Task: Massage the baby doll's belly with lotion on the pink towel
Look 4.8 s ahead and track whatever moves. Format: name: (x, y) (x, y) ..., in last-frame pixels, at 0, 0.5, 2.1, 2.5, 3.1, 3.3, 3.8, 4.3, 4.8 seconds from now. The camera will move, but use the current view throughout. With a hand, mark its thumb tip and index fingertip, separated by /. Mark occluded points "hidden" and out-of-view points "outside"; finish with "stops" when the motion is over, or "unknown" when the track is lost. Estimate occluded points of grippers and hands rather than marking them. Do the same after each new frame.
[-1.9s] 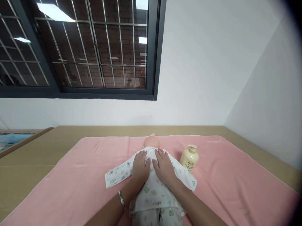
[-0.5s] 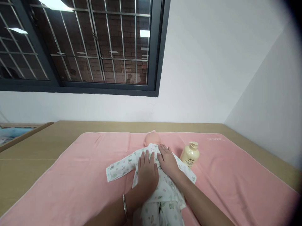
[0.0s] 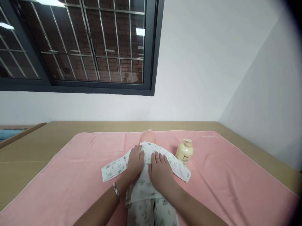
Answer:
left hand: (141, 151)/(142, 146) (148, 164)/(149, 152) (139, 154)/(141, 147) (139, 153)/(140, 147) (141, 154)/(143, 147) (144, 155)/(146, 148) (165, 132)/(175, 135) (156, 140)/(169, 144) (136, 143)/(147, 144)
right hand: (150, 165)/(152, 154) (155, 154)/(154, 146) (150, 158)/(149, 146) (149, 161)/(146, 150) (146, 166)/(142, 156) (159, 154)/(157, 144) (186, 145)/(181, 135) (181, 139)/(179, 142) (180, 140)/(178, 141)

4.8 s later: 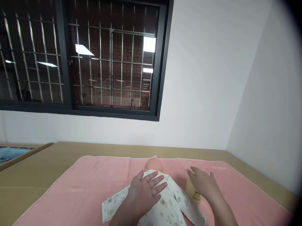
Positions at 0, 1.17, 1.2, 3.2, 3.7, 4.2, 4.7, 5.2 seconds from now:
baby doll in white patterned pajamas: (158, 206) (158, 206) (158, 206) (158, 206) (158, 206) (158, 206) (158, 215) (157, 214)
left hand: (146, 170)/(157, 172) (154, 190)/(166, 180) (157, 192)/(169, 182) (140, 175)/(134, 159) unknown
right hand: (191, 169)/(189, 171) (152, 211)/(158, 183) (155, 210)/(162, 180) outside/(145, 199) outside/(135, 221) (188, 175)/(186, 158) (158, 184)/(155, 174) (159, 182)/(156, 174)

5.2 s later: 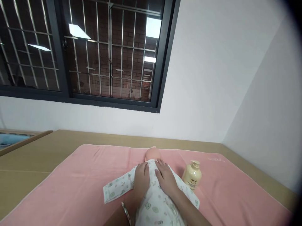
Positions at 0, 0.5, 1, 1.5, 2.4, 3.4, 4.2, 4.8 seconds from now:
left hand: (147, 165)/(149, 164) (147, 167)/(149, 164) (148, 170)/(151, 166) (150, 171)/(152, 166) (150, 167)/(150, 164) stops
right hand: (157, 171)/(155, 163) (157, 172)/(154, 163) (158, 174)/(160, 165) (157, 171)/(159, 163) (158, 176)/(159, 167) (158, 177)/(158, 166) (158, 175)/(158, 163) (156, 180)/(156, 168)

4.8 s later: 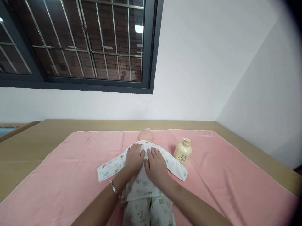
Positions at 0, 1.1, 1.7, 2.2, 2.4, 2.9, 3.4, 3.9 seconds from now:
left hand: (142, 149)/(142, 147) (143, 149)/(143, 145) (138, 149)/(135, 140) (139, 148)/(135, 140) (140, 148)/(137, 141) (158, 146)/(158, 138) (170, 134)/(178, 136) (166, 139)/(176, 143)
right hand: (147, 160)/(147, 149) (148, 153)/(148, 144) (147, 159)/(143, 148) (147, 158)/(144, 148) (146, 159)/(143, 150) (192, 135)/(187, 127) (185, 136)/(181, 141) (186, 135)/(181, 138)

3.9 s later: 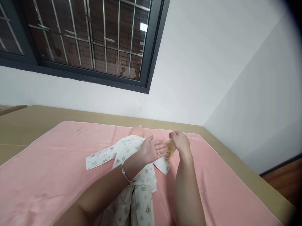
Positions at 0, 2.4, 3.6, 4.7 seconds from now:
right hand: (173, 134)/(168, 136) (115, 204)/(126, 157) (136, 144)/(137, 138) (137, 143)/(138, 137)

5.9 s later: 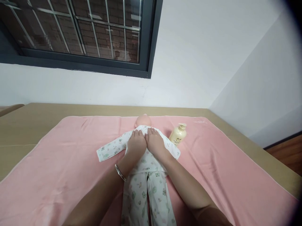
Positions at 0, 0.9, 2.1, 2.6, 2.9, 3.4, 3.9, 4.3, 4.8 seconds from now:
left hand: (144, 136)/(142, 131) (141, 138)/(141, 133) (139, 132)/(139, 129) (140, 133)/(140, 129) (140, 135)/(140, 134) (139, 133)/(138, 132) (140, 139)/(140, 137) (141, 135)/(139, 136) (141, 133)/(140, 130)
right hand: (146, 134)/(148, 129) (146, 133)/(147, 128) (141, 145)/(143, 134) (144, 134)/(147, 127) (144, 135)/(146, 128) (142, 141)/(143, 133) (147, 133)/(147, 128) (145, 137)/(145, 135) (145, 135)/(146, 130)

